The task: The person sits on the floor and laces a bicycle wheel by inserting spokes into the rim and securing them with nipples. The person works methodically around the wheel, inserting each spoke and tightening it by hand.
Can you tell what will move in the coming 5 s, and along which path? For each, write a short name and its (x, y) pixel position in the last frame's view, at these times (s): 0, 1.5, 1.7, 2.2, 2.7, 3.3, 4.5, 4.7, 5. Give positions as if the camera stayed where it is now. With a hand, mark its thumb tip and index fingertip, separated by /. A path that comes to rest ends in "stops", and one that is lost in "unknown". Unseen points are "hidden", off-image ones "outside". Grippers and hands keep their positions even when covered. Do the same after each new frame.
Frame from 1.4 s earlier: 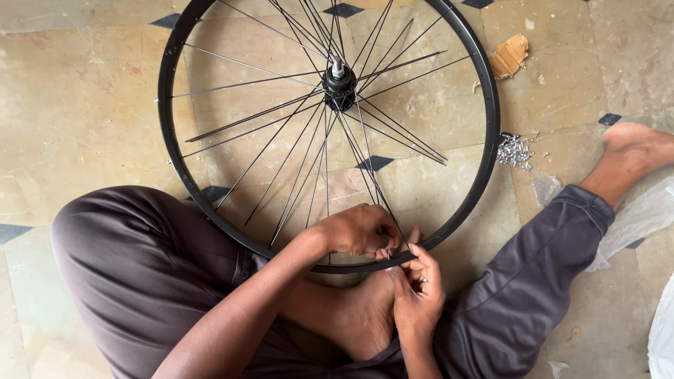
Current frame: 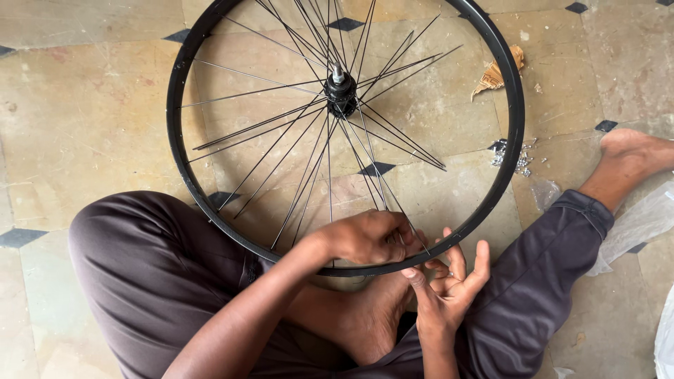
black spoked bicycle wheel: (343, 103) (338, 105) (337, 105) (337, 105) (329, 103) (327, 108) (335, 105) stops
small silver spoke nipple: hidden hidden hidden hidden hidden (528, 177) (412, 262) stops
left hand: (404, 255)/(405, 242) (395, 250)/(398, 240) (392, 252)/(397, 242) (390, 255)/(396, 247) (375, 257)/(371, 254) (390, 214)/(384, 234) (411, 239)/(403, 253) (411, 241)/(402, 249) (411, 241)/(401, 255)
right hand: (407, 270)/(480, 243) (423, 270)/(472, 236) (423, 271)/(473, 236) (427, 272)/(471, 236) (428, 270)/(453, 236) (526, 163)/(530, 157) (410, 270)/(418, 262) stops

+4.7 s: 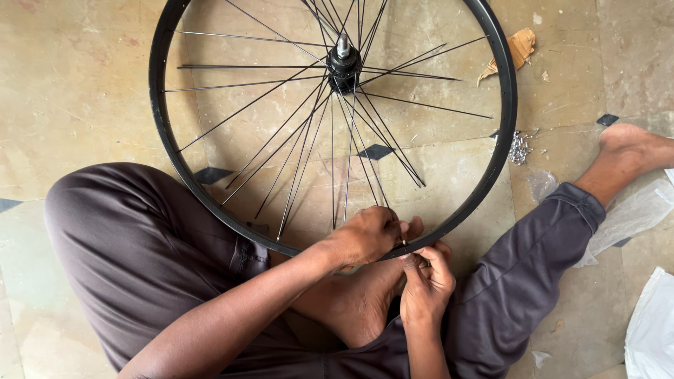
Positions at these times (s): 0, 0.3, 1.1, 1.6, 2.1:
left hand: (407, 226)/(396, 234) (406, 226)/(396, 240) (404, 227)/(393, 240) (405, 228)/(390, 222) (398, 245)/(416, 243)

